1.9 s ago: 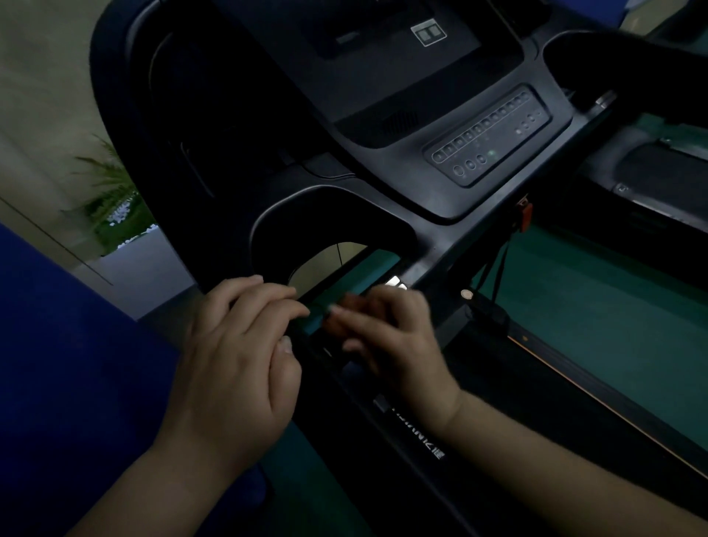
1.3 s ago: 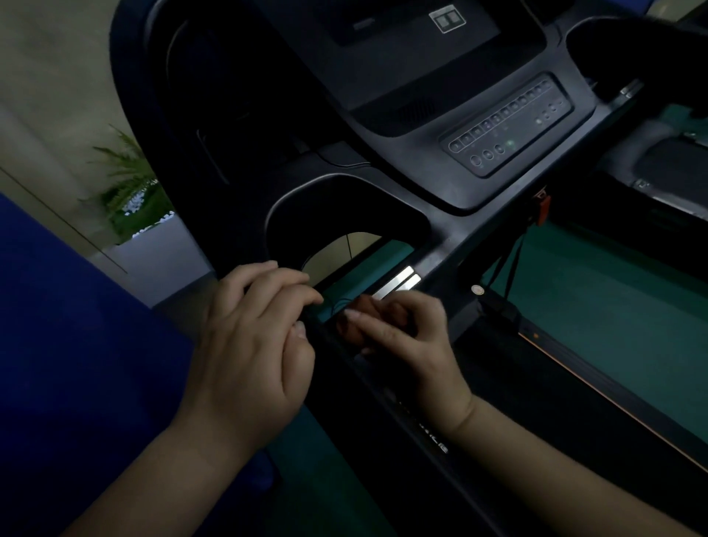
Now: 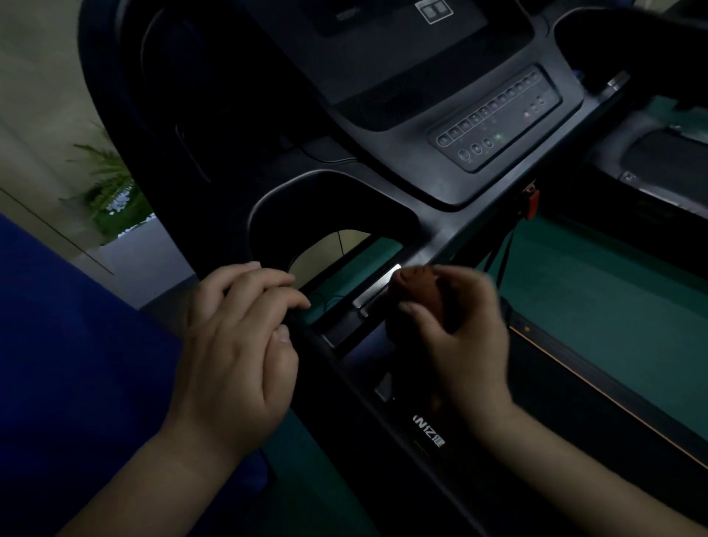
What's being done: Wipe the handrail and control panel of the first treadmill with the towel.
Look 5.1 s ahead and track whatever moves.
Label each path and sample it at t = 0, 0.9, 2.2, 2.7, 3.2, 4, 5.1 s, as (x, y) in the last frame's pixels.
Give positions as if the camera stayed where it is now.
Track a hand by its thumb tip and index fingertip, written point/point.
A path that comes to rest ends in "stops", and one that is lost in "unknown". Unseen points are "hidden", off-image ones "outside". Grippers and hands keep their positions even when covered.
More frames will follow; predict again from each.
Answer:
reddish-brown towel: (418, 308) (351, 310) (588, 459) outside outside hidden hidden
left hand: (279, 325)/(300, 303) (277, 324)/(300, 303) (306, 431)/(294, 342) outside outside outside unknown
right hand: (401, 305)/(426, 270) (318, 299)/(326, 286) (534, 438)/(548, 383) outside outside unknown

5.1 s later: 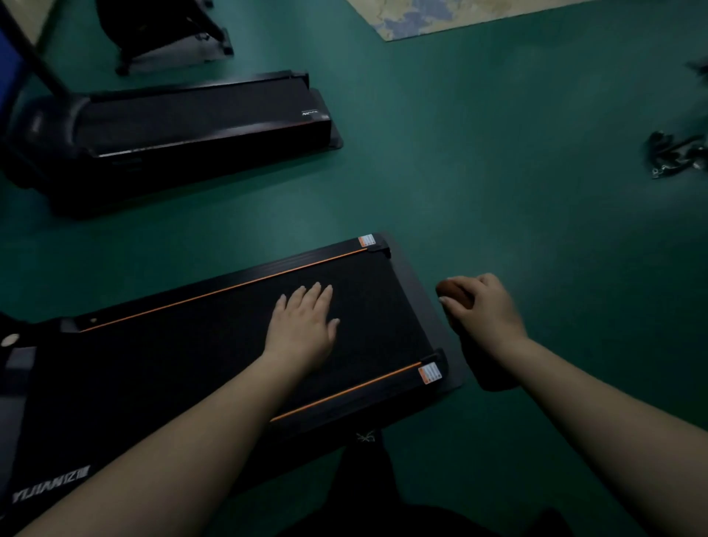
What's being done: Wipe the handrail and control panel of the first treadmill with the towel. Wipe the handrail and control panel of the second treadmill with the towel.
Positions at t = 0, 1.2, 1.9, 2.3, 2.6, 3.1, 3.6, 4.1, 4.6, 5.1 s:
reddish-brown towel: (470, 335) (545, 141) (483, 71) (431, 39) (391, 9) outside outside outside outside outside
left hand: (337, 313)/(327, 278) (454, 163)/(434, 146) (416, 103)/(399, 90) (378, 66)/(361, 58) (349, 43)/(331, 37) (281, 31)/(261, 27) (209, 24)/(188, 20) (125, 16)/(100, 12) (50, 15)/(23, 9) outside
right hand: (442, 298)/(448, 281) (518, 120)/(513, 115) (460, 55)/(456, 52) (412, 25)/(407, 23) outside outside outside outside outside outside

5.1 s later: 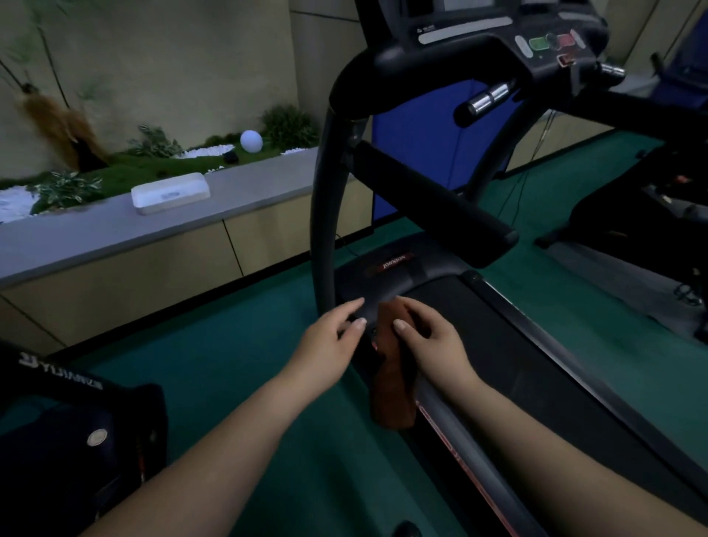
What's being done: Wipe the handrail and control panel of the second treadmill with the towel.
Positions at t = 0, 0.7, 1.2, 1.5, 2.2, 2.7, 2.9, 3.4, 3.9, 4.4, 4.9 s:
reddish-brown towel: (393, 363) (369, 224) (382, 158) (382, 154) (375, 143) (397, 153) (406, 158) (397, 154) (425, 169) (453, 186) (464, 193)
left hand: (362, 319)/(364, 297) (366, 188)/(362, 171) (386, 158)/(386, 139) (382, 151)/(387, 143) (374, 136)/(379, 132) (396, 146)/(401, 141) (404, 146)/(409, 148) (394, 145)/(400, 144) (424, 159)/(428, 159) (448, 177)/(455, 174) (459, 182)/(465, 178)
right hand: (396, 323)/(394, 300) (424, 172)/(413, 154) (423, 175)/(415, 170) (422, 174)/(413, 167) (423, 175)/(414, 169) (432, 175)/(421, 167) (441, 181)/(429, 172) (499, 209)/(466, 193) (492, 213)/(480, 236) (489, 217)/(489, 227) (481, 223)/(472, 227)

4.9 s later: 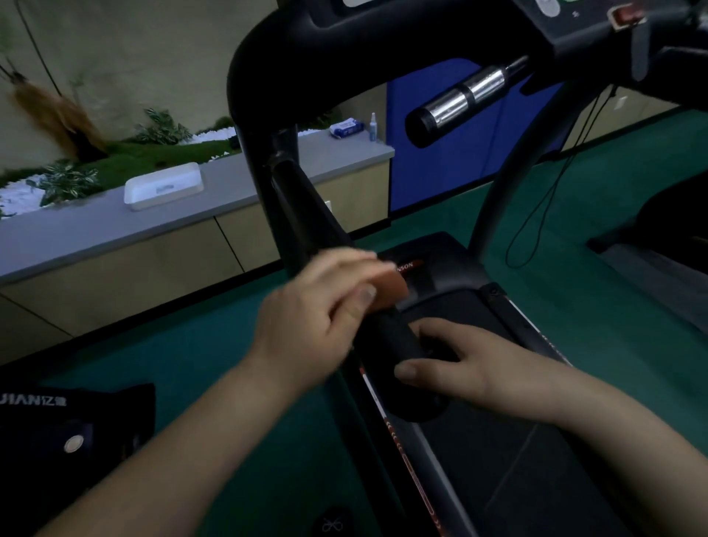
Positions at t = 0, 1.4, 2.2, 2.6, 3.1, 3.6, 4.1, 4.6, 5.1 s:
reddish-brown towel: (381, 292) (396, 317) (315, 252) (300, 246) (289, 206) (277, 180) (283, 201) (314, 258) (335, 278)
left hand: (366, 278)/(390, 261) (383, 308)/(405, 285) (304, 259)/(291, 226) (300, 250)/(283, 222) (283, 211)/(270, 184) (268, 187)/(259, 166) (280, 208)/(268, 182) (315, 267)/(302, 231) (322, 280)/(314, 246)
right hand: (384, 372)/(387, 357) (407, 397)/(393, 379) (351, 248)/(339, 232) (321, 218)/(311, 198) (298, 191)/(288, 177) (301, 191)/(293, 178) (307, 189)/(294, 179) (326, 218)/(309, 202) (350, 243)/(329, 223)

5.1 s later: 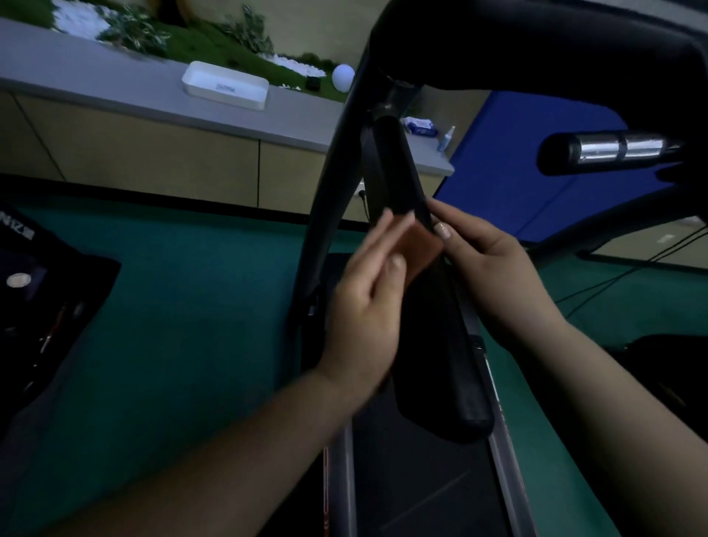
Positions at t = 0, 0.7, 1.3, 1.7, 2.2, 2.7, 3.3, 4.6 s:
reddish-brown towel: (413, 255) (483, 399) (552, 341) (561, 432) (474, 313) (479, 312) (515, 416) (439, 242)
left hand: (398, 249)/(410, 211) (468, 410)/(505, 378) (551, 339)/(589, 280) (652, 328)/(658, 328) (473, 287)/(467, 227) (459, 285)/(458, 225) (449, 283)/(454, 230) (423, 220)/(427, 175)
right hand: (438, 228)/(425, 199) (442, 235)/(429, 207) (626, 314)/(552, 290) (676, 345)/(586, 293) (487, 296)/(476, 255) (497, 301)/(474, 254) (487, 429)/(461, 381) (457, 224)/(443, 195)

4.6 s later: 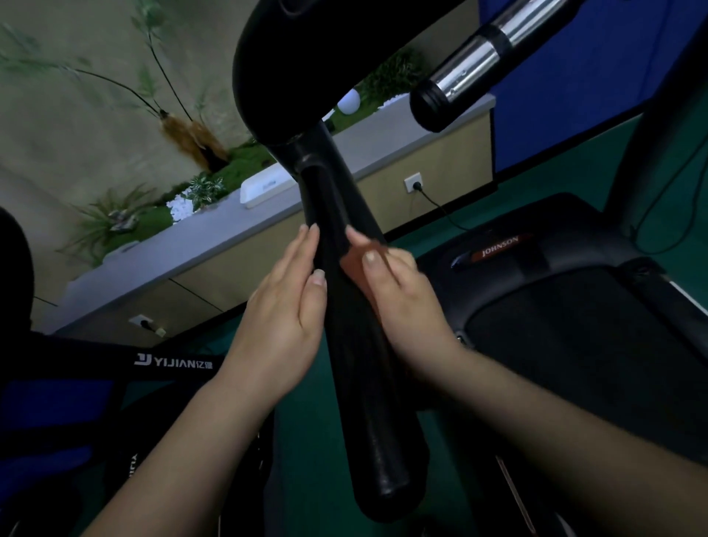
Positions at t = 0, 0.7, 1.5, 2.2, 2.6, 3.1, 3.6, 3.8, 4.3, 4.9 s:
reddish-brown towel: (365, 272) (362, 262) (352, 219) (377, 264) (303, 184) (300, 202) (307, 255) (315, 299) (334, 449) (369, 422)
left hand: (318, 274)/(317, 222) (316, 246)/(315, 197) (317, 243)/(314, 197) (312, 243)/(306, 190) (312, 259)/(304, 213) (315, 271)/(304, 225) (318, 320)/(310, 268) (328, 362)/(336, 330) (341, 427)/(341, 359) (324, 360)/(315, 295)
right hand: (365, 249)/(347, 225) (363, 251)/(344, 224) (331, 163)/(319, 160) (350, 216)/(334, 204) (295, 169)/(289, 162) (290, 202)/(285, 189) (303, 246)/(298, 256) (302, 284)/(303, 295) (310, 462)/(319, 444) (339, 377)/(331, 363)

